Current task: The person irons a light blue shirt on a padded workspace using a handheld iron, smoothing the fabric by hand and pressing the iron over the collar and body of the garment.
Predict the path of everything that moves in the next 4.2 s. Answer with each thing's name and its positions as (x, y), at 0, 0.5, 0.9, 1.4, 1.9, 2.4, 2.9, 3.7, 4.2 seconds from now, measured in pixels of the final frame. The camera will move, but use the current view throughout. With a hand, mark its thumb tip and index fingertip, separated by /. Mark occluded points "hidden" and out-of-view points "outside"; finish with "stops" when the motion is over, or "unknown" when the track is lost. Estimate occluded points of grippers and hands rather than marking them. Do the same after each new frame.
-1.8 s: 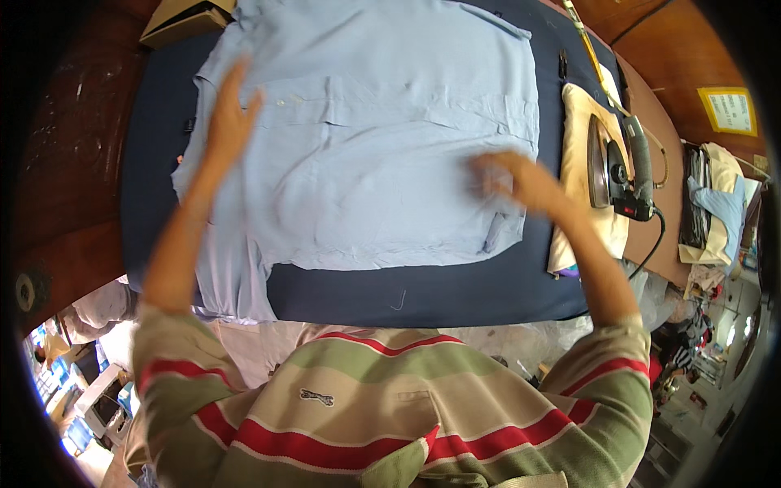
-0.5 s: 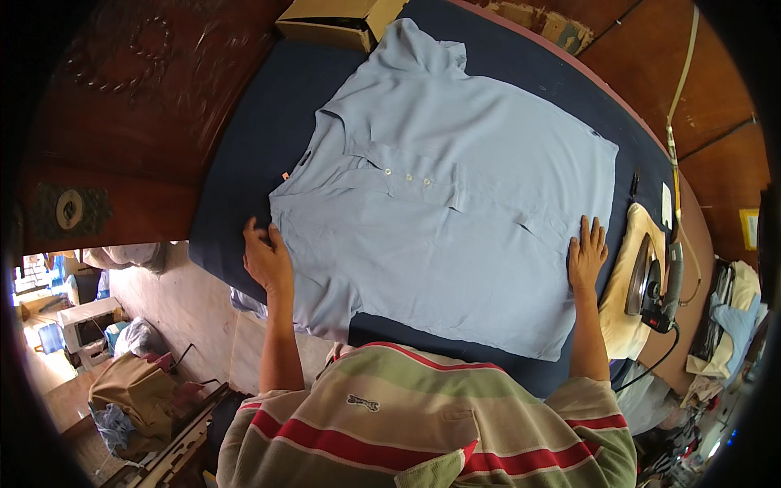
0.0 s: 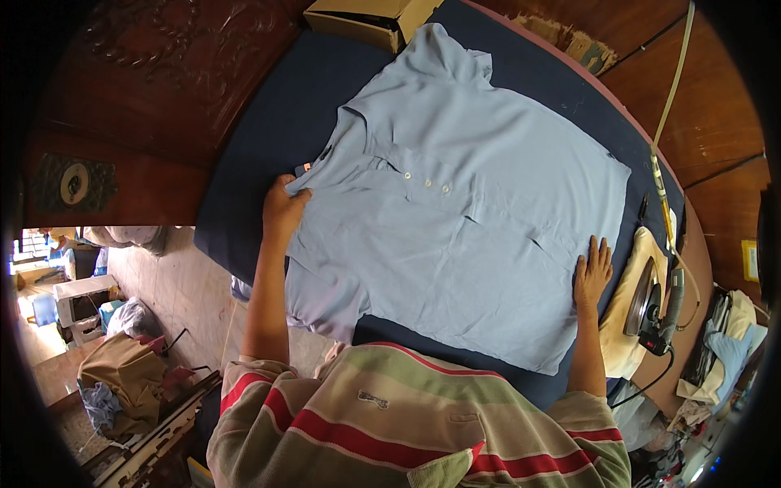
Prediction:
white garment tag: (301, 170) (279, 141) (271, 141) (260, 149) stops
left hand: (307, 190)/(296, 178) (284, 155)/(284, 143) (268, 151)/(269, 144) (306, 158)/(303, 140) (356, 102)/(346, 93) (339, 95)/(332, 88) (360, 155)/(348, 151) (380, 166)/(380, 136) (360, 205)/(345, 171)
right hand: (582, 257)/(595, 238) (581, 258)/(594, 238) (580, 259)/(593, 239) (582, 264)/(597, 244) (598, 183)/(605, 167) (600, 180)/(611, 166) (585, 214)/(600, 198) (582, 256)/(600, 238) (558, 309)/(583, 291)

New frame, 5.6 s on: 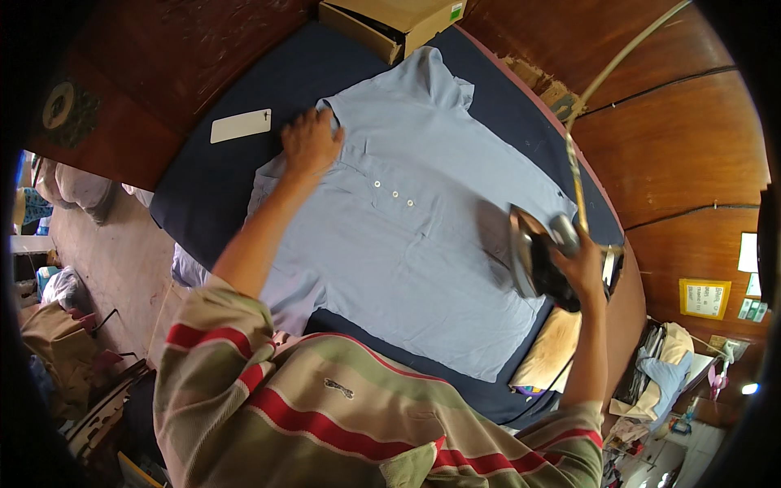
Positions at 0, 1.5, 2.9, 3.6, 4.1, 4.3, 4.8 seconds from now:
steam iron: (544, 259) (469, 165) (411, 156) (500, 209) (402, 147) (406, 154) (453, 166)
left hand: (336, 131)/(326, 117) (323, 129)/(317, 117) (343, 160)/(335, 148) (353, 137)/(343, 131) (334, 155)/(324, 138) (332, 156)/(323, 139) (364, 87)/(353, 80)
right hand: (555, 248)/(570, 226) (462, 144)/(469, 126) (395, 144)/(401, 121) (494, 197)/(505, 183) (373, 126)/(395, 115) (383, 139)/(401, 121) (448, 149)/(462, 141)

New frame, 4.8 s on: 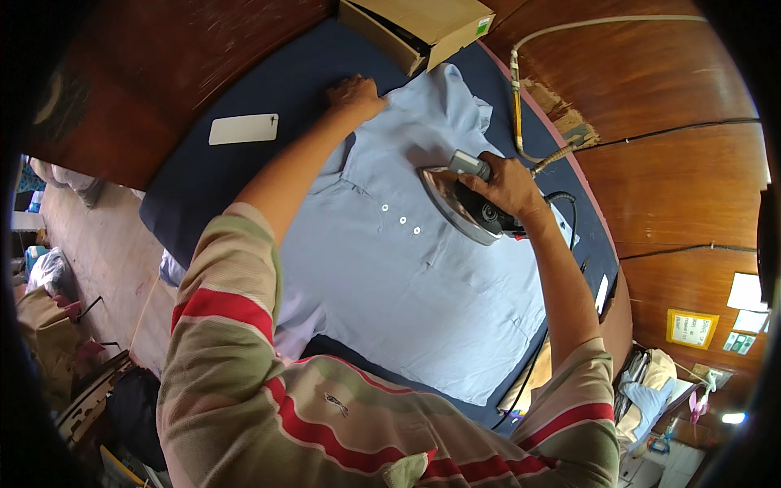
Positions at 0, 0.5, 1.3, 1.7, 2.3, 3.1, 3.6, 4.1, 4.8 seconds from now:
light blue shirt: (417, 250) (414, 247) (410, 250) (410, 250) (411, 253) (405, 250) (395, 255) stops
steam iron: (470, 199) (464, 185) (431, 144) (439, 156) (423, 160) (437, 155) (371, 150) (377, 148) (343, 172)
left hand: (378, 97)/(366, 87) (376, 88)/(370, 84) (297, 182)/(288, 165) (313, 139)/(302, 116) (329, 100)/(324, 100) (258, 168)/(247, 164) (256, 191)/(249, 199) stops
right hand: (464, 177)/(478, 168) (454, 155)/(472, 151) (409, 102)/(430, 96) (425, 115)/(445, 114) (404, 131)/(425, 123) (422, 122)/(443, 113) (342, 113)/(368, 101) (356, 119)/(373, 101) (316, 157)/(338, 132)

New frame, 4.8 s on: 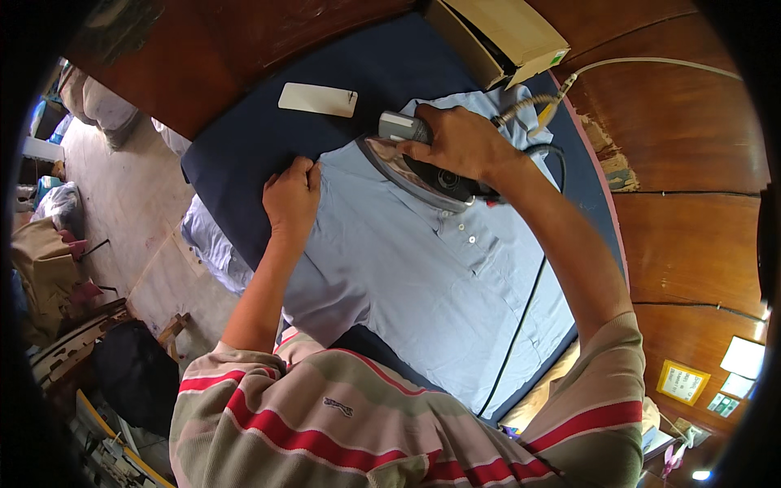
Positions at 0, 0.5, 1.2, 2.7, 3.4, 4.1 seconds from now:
light blue shirt: (445, 259) (440, 262) (441, 241) (449, 261) (452, 266) (426, 274)
steam iron: (421, 167) (390, 186) (438, 295) (432, 324) (395, 267) (352, 212)
left hand: (316, 165)/(307, 171) (321, 166)/(312, 173) (311, 203)/(300, 200) (369, 323)/(378, 314) (324, 265)/(315, 244) (293, 221)/(283, 224)
right hand: (401, 146)/(421, 127) (359, 139)/(387, 130) (433, 270)/(460, 263) (433, 313)/(457, 300) (380, 236)/(411, 227) (321, 175)/(356, 161)

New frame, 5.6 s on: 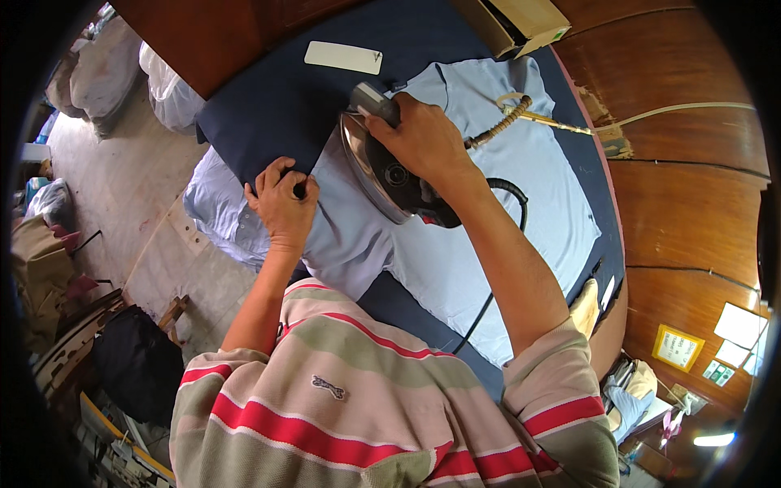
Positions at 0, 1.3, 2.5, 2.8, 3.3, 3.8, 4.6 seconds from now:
light blue shirt: (458, 226) (465, 208) (465, 208) (465, 208) (451, 203) (439, 197) (439, 197)
steam iron: (393, 162) (421, 207) (428, 270) (437, 303) (420, 275) (491, 255) (459, 321)
left hand: (309, 181)/(304, 182) (338, 135)/(346, 103) (352, 125)/(360, 95) (362, 213)/(379, 182) (355, 264)/(358, 264) (435, 333)/(453, 318) (426, 222)/(430, 203)
right hand: (367, 121)/(398, 118) (407, 179)/(428, 166) (424, 265)/(441, 244) (431, 307)/(447, 279) (408, 248)/(428, 226) (490, 238)/(496, 211) (453, 337)/(448, 309)

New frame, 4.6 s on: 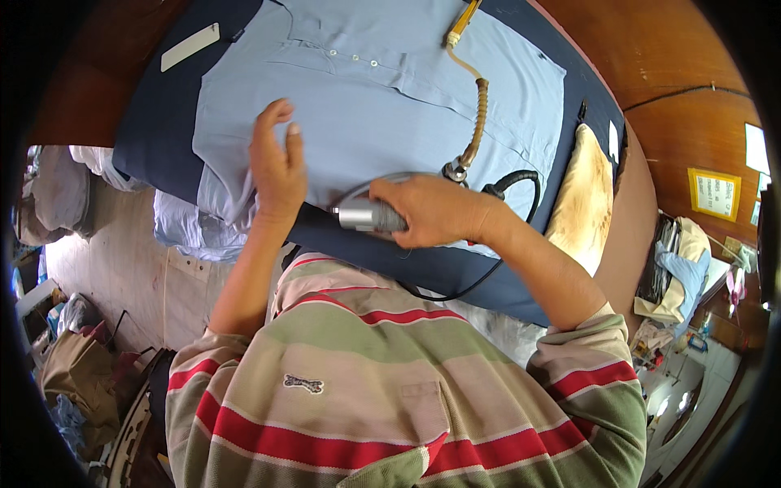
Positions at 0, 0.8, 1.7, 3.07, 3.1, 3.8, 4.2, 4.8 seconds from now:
light blue shirt: (372, 110) (372, 110) (372, 110) (372, 110) (372, 110) (389, 104) (377, 102) (369, 86)
steam iron: (397, 213) (357, 125) (470, 144) (540, 227) (541, 228) (515, 158) (439, 133) (399, 109)
left hand: (293, 124)/(287, 104) (321, 196)/(297, 160) (466, 273)/(487, 249) (461, 230)/(473, 206) (461, 225)/(472, 202) (401, 114)/(399, 78) (331, 100)/(338, 89) (299, 80)/(307, 49)
right hand: (396, 235)/(376, 204) (331, 110)/(331, 83) (460, 124)/(457, 101) (556, 204)/(562, 196) (556, 205)/(562, 195) (516, 142)/(521, 124) (432, 114)/(443, 95) (374, 76)/(403, 72)

